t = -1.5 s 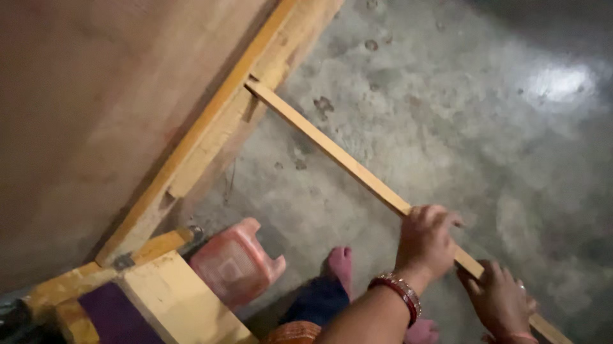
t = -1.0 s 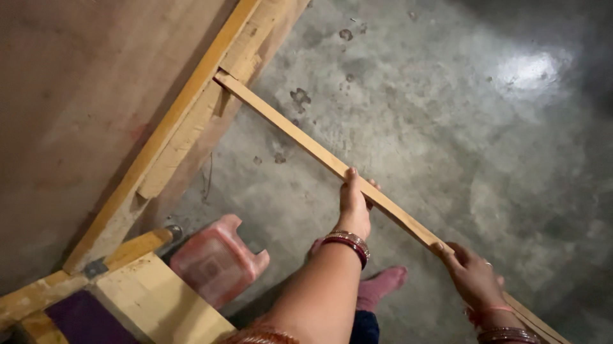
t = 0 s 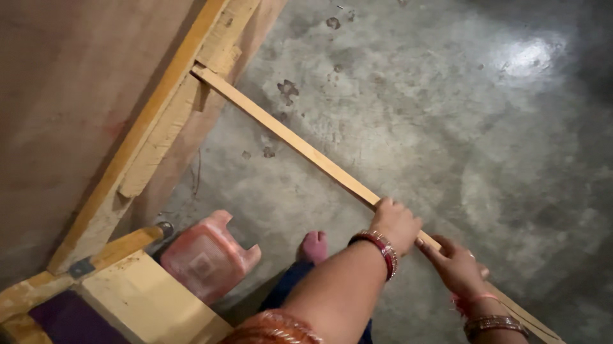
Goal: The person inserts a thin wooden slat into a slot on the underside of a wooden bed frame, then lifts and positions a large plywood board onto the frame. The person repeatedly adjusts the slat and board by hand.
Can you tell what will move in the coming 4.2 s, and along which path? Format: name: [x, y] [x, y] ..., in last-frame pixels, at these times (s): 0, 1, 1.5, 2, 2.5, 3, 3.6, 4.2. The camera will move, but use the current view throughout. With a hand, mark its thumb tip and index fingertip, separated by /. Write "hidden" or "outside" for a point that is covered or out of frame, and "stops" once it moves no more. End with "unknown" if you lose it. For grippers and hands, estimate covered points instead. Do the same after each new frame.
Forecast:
thin wooden slat with a split: [374, 201] [389, 214] [382, 206] [377, 205] [381, 201] [395, 196] [393, 204] [393, 202]
left hand: [410, 235]/[409, 228] [400, 231]/[402, 223] [402, 237]/[400, 230] [404, 241]/[412, 224] [418, 193]/[421, 195] [416, 195]/[400, 199] [406, 193]/[394, 199] [414, 199]/[396, 198]
right hand: [422, 246]/[434, 242] [407, 247]/[426, 241] [414, 251]/[432, 250] [411, 254]/[424, 236] [457, 239]/[458, 235] [513, 284]/[474, 250] [493, 270]/[462, 251] [481, 264]/[462, 246]

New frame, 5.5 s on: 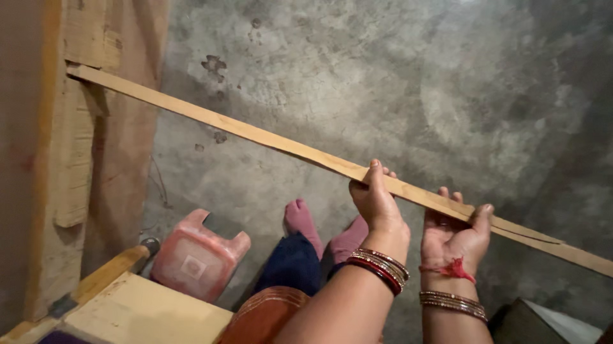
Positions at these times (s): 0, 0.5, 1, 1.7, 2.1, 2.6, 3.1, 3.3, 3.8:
thin wooden slat with a split: [364, 176] [368, 170] [366, 170] [366, 177] [368, 175] [379, 176] [359, 158] stops
left hand: [374, 163]/[372, 168] [357, 160]/[365, 159] [360, 160]/[366, 161] [396, 173]/[377, 188] [391, 174]/[370, 185] [388, 164]/[379, 164] [375, 158]/[393, 162] [377, 156]/[391, 160] [404, 160]/[410, 164]
right hand: [492, 210]/[473, 203] [491, 203]/[470, 195] [481, 202]/[459, 196] [471, 201]/[448, 197] [460, 198]/[441, 193] [463, 193]/[443, 192] [521, 213]/[509, 209] [524, 212]/[513, 210] [568, 228]/[524, 210]

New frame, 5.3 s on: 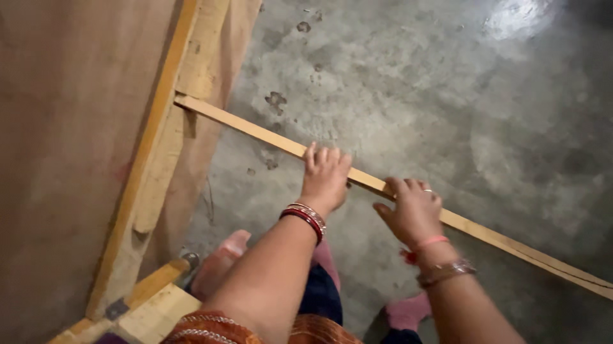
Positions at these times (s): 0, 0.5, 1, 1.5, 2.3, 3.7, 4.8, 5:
thin wooden slat with a split: [421, 206] [373, 181] [371, 169] [366, 173] [339, 169] [358, 201] [343, 176] [339, 185]
left hand: [345, 185]/[345, 165] [344, 190]/[348, 165] [343, 195]/[344, 171] [338, 194]/[341, 179] [272, 160]/[280, 159] [323, 206]/[327, 195] [318, 181]/[322, 158] [324, 154]/[324, 130]
right hand: [380, 209]/[389, 189] [366, 199]/[372, 187] [361, 202]/[370, 190] [356, 207]/[367, 195] [338, 202]/[342, 186] [365, 234]/[370, 227] [355, 216]/[368, 193] [337, 209]/[348, 183]

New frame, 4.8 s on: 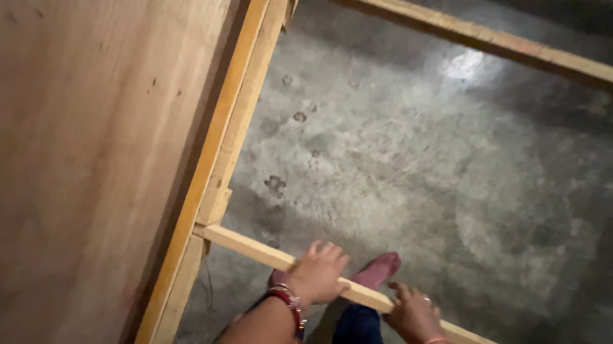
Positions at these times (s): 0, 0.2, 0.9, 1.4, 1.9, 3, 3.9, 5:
thin wooden slat with a split: [393, 308] [401, 332] stops
wooden slat with a long crack and red mark: [488, 40] [488, 40] [488, 40] [488, 40] [488, 40] [488, 40] [488, 40] [554, 35]
left hand: [347, 286]/[345, 258] [351, 258]/[345, 231] [343, 306]/[346, 296] [346, 310]/[345, 286] [386, 278]/[398, 244] [404, 240]/[410, 208] [509, 56]/[535, 9] [530, 70]/[541, 4]
right hand: [385, 313]/[392, 283] [366, 309]/[372, 277] [377, 317]/[376, 299] [375, 311]/[373, 295] [395, 275]/[408, 246] [405, 249]/[417, 217] [537, 75]/[554, 28] [533, 85]/[558, 28]

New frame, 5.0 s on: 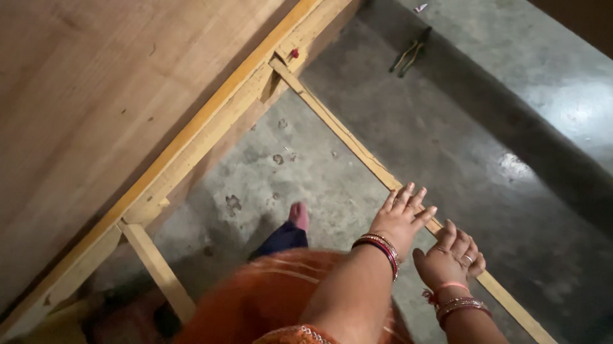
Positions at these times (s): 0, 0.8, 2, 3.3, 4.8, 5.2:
wooden slat with a long crack and red mark: [436, 229] [425, 224] [417, 242] [420, 240] [391, 203] [387, 198]
left hand: [404, 247]/[432, 206] [406, 212]/[417, 205] [409, 242]/[420, 225] [448, 265]/[444, 245] [349, 144]/[359, 154] [324, 119]/[322, 129]
right hand: [414, 253]/[448, 222] [443, 244]/[448, 237] [489, 296]/[520, 322] [503, 313]/[496, 327] [434, 238]/[422, 221] [397, 196]/[383, 192]

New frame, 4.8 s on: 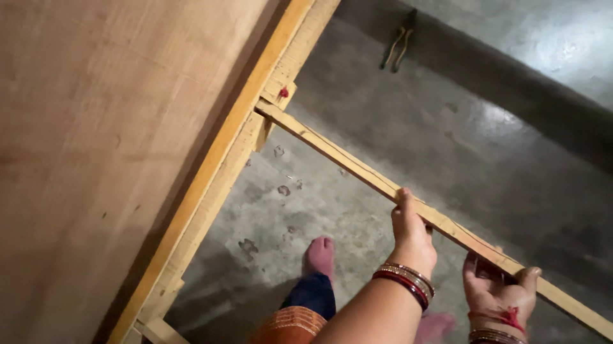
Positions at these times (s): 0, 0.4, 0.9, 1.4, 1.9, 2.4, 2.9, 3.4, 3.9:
wooden slat with a long crack and red mark: [469, 241] [468, 242] [462, 233] [470, 240] [474, 267] [479, 269] [477, 263] [476, 265] [436, 240]
left hand: [402, 187]/[414, 192] [364, 164]/[362, 172] [365, 160]/[359, 172] [363, 161]/[352, 166] [331, 176]/[330, 178] [335, 174]/[331, 174] [322, 166]/[329, 164] [317, 167]/[324, 169] [317, 181]/[302, 171]
right hand: [540, 274]/[514, 253] [476, 233]/[455, 228] [433, 199]/[413, 190] [430, 201]/[410, 191] [461, 247]/[442, 235] [440, 238]/[419, 236] [419, 226]/[410, 229] [386, 213]/[410, 216] [353, 170]/[375, 153]

